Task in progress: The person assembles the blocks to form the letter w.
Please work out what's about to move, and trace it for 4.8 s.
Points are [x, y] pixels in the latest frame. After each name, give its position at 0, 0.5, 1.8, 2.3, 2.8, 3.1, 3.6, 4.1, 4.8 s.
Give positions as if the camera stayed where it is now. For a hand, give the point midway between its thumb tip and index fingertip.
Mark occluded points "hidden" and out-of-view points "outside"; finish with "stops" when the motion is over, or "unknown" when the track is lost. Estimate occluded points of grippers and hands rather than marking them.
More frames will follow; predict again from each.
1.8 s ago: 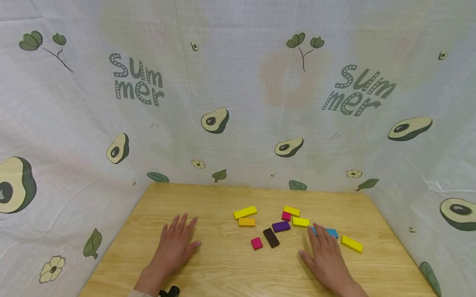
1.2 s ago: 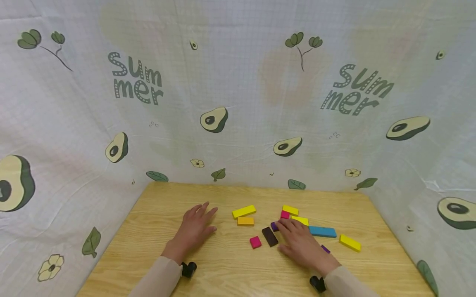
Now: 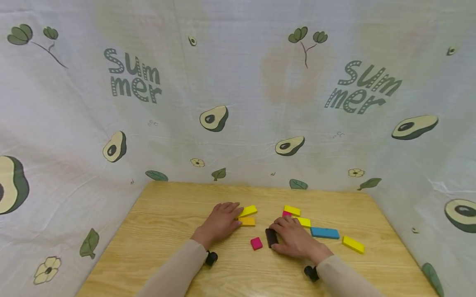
long yellow block: [246, 211] [244, 212] [234, 224] [232, 224] [220, 229] [211, 237] [212, 246] stops
left hand: [243, 219] [242, 222] [236, 229] [234, 229] [222, 234] [212, 242] [213, 252] [216, 252] [217, 254]

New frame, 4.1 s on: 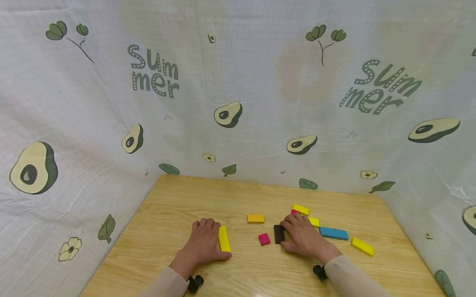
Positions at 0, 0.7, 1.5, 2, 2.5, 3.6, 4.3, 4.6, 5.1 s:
dark brown block: [279, 234] [279, 234] [278, 234] [275, 224] [255, 216] [223, 212] [219, 215] [219, 216] [217, 218]
right hand: [283, 237] [283, 238] [282, 237] [280, 228] [259, 219] [225, 215] [222, 216] stops

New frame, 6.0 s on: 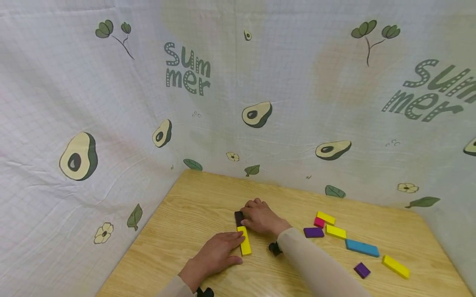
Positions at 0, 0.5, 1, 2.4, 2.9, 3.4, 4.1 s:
pink square block: [287, 245] [287, 245] [287, 245] [287, 245] [286, 245] [285, 246] [274, 251]
right hand: [242, 220] [242, 219] [246, 219] [295, 243] [291, 249] [289, 250] [278, 256]

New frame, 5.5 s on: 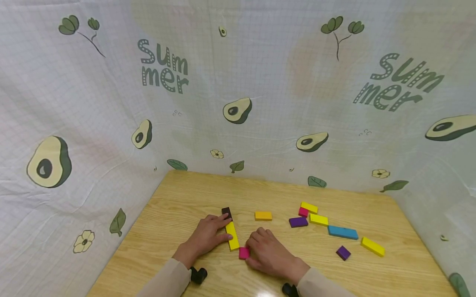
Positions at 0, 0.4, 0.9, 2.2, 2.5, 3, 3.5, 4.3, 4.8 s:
orange block: [263, 215] [263, 215] [263, 215] [260, 216] [261, 218] [262, 217] [263, 216] [263, 222] [261, 232]
right hand: [247, 258] [247, 259] [248, 250] [261, 221] [263, 220] [266, 222] [268, 223] [267, 227] [264, 239]

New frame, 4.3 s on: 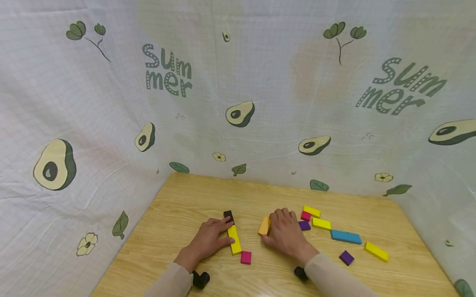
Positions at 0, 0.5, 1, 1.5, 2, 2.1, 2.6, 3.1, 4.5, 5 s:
orange block: [265, 225] [263, 236] [260, 241] [258, 243] stops
right hand: [269, 231] [267, 243] [265, 247] [262, 250] [262, 251] [262, 251] [261, 250] [279, 231] [305, 228] [307, 231]

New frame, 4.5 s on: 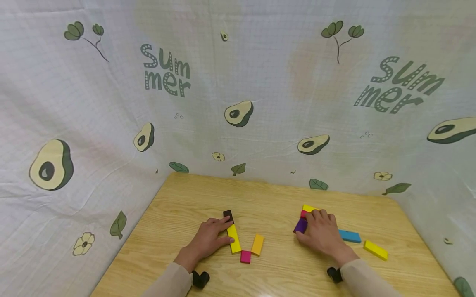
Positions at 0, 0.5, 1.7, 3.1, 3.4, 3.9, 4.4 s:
purple rectangular block: [300, 226] [301, 226] [276, 222] [265, 223] [264, 225] stops
right hand: [304, 228] [306, 231] [281, 227] [269, 226] [268, 228] [266, 230] [266, 231]

